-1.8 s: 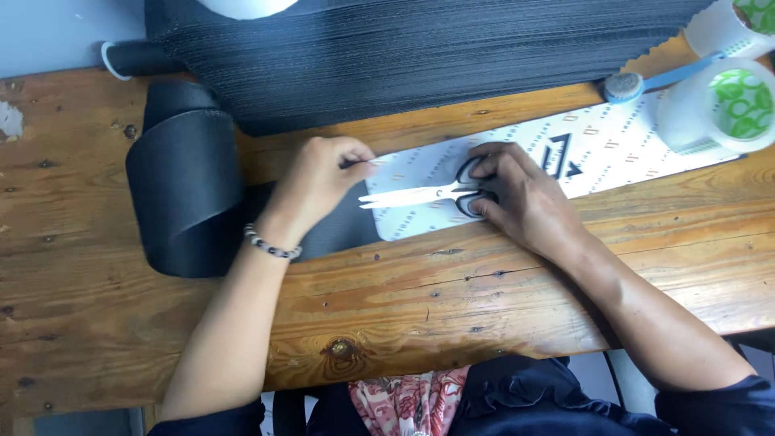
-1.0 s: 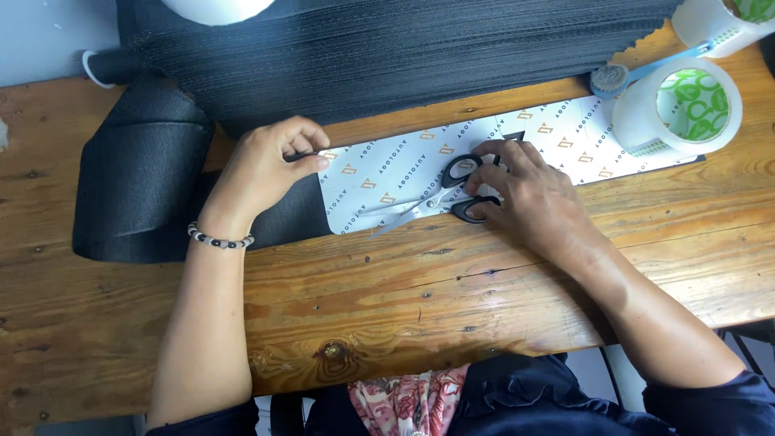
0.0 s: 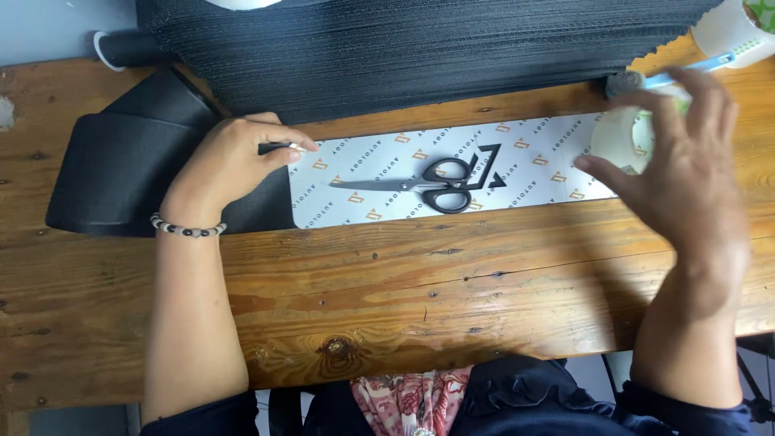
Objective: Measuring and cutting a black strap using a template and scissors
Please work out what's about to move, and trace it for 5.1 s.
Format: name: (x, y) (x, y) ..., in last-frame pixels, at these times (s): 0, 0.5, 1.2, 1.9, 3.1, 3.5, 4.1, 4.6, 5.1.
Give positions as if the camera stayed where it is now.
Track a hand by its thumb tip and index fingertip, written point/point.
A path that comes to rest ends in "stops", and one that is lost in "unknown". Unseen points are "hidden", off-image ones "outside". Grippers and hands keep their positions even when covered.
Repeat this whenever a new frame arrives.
clear tape roll with green core: (639, 139) (678, 120) (625, 134) (574, 148) (612, 146) (612, 146) (613, 147) (630, 148) (630, 148)
right hand: (574, 172)/(614, 101) (644, 151)/(701, 70) unknown

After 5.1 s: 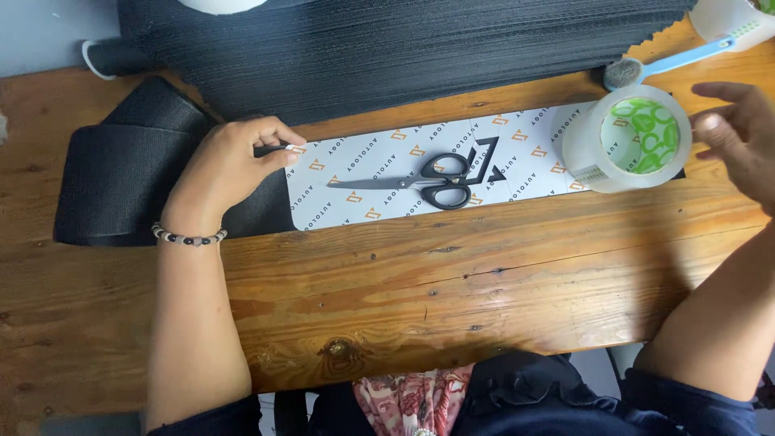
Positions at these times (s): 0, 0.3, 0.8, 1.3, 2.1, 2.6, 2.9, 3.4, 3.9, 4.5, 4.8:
clear tape roll with green core: (628, 139) (613, 142) (558, 139) stops
right hand: (702, 114)/(698, 89) (643, 118)/(655, 108) (702, 114)/(690, 115) (664, 137)/(686, 121) (663, 127)/(664, 135) (665, 126)/(677, 139) (666, 127)/(681, 141) (662, 124)/(670, 135) (663, 124)/(663, 137) (668, 121)/(668, 130) (656, 129)/(685, 119)

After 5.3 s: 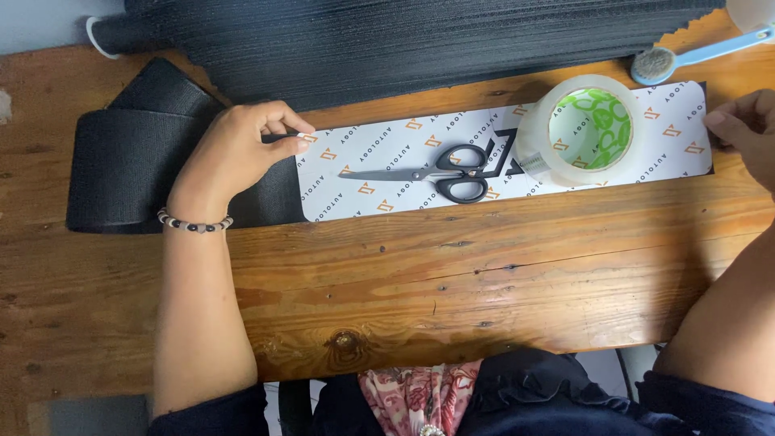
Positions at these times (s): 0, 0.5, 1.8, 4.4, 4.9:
white printed template: (503, 153) (502, 149) (501, 148) (611, 142) (618, 145)
black strap roll: (138, 154) (138, 154) (138, 156) (246, 173) (273, 176)
left hand: (306, 144)/(313, 138) (306, 142)/(312, 137) (305, 144)/(311, 138) (421, 146)/(425, 136) (429, 156)/(427, 149)
right hand: (706, 117)/(717, 116) (697, 114)/(707, 108) (614, 124)/(631, 74) unknown

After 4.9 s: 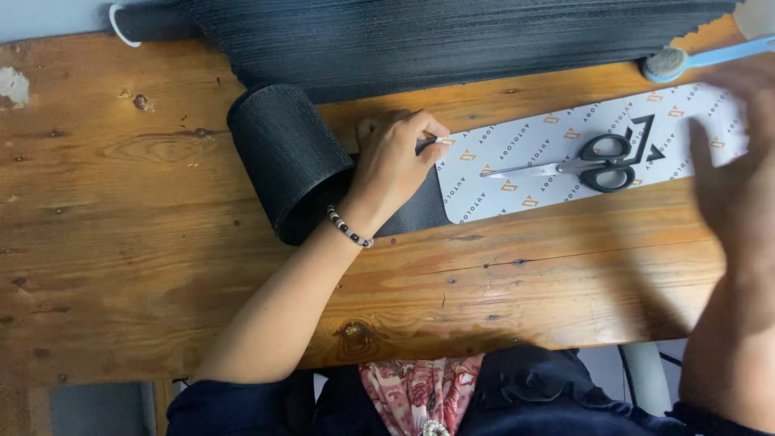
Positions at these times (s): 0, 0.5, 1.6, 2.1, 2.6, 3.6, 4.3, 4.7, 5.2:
black-handled scissors: (567, 167) (567, 167) (577, 166) (601, 125) (553, 139) (542, 138) (539, 143) (539, 141) (525, 183)
right hand: (643, 141)/(644, 99) (469, 222)/(467, 181) (620, 181)/(627, 149) (577, 168)/(548, 171) (516, 185)/(506, 186) (518, 187)/(511, 191) (526, 192)/(513, 197) (526, 191)/(512, 195) (532, 232)/(513, 242)

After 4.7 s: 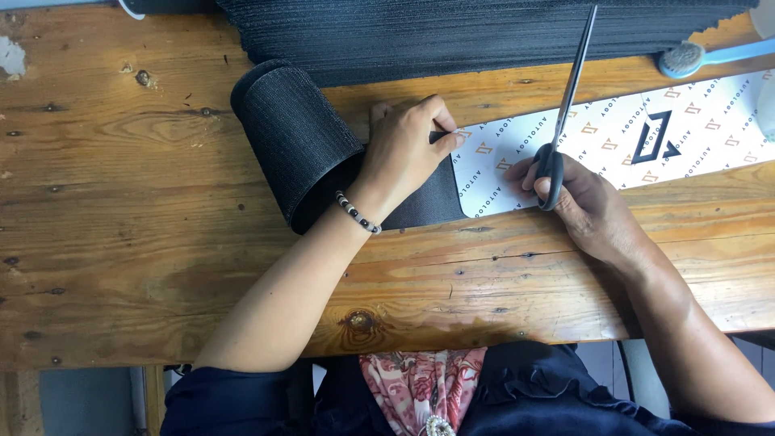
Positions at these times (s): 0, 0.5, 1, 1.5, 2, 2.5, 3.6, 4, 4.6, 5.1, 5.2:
black-handled scissors: (559, 131) (543, 173) (543, 205) (664, 127) (653, 119) (528, 252) (476, 237) (471, 233) stops
white printed template: (654, 138) (654, 140) (652, 140) (646, 137) (639, 128) stops
left hand: (462, 142)/(450, 132) (463, 142)/(451, 136) (461, 141)/(450, 137) (456, 138)/(446, 136) (449, 128)/(438, 124) stops
right hand: (541, 184)/(524, 188) (545, 225)/(524, 235) (571, 254)/(541, 268) (651, 179)/(631, 190) (634, 170)/(620, 185) (579, 302)/(546, 321) (510, 276)/(482, 308) (499, 263)/(477, 299) stops

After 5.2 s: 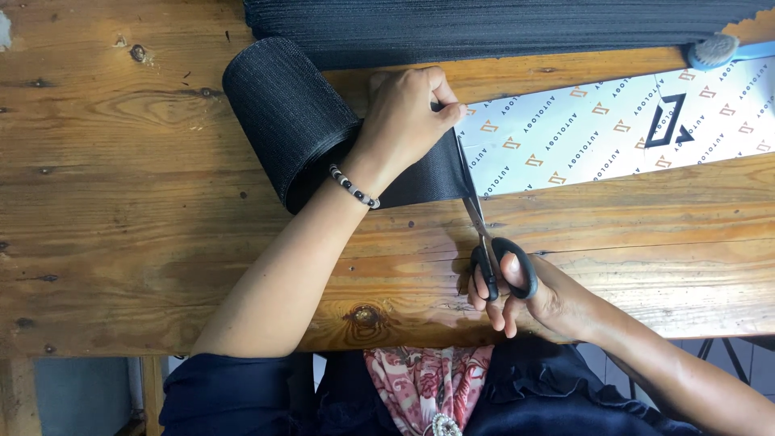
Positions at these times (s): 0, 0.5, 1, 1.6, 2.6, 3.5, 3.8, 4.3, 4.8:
right hand: (513, 262)/(485, 299) (487, 261)/(478, 308) (493, 257)/(477, 305) (495, 258)/(479, 305) (493, 259)/(479, 299) (498, 256)/(481, 296) stops

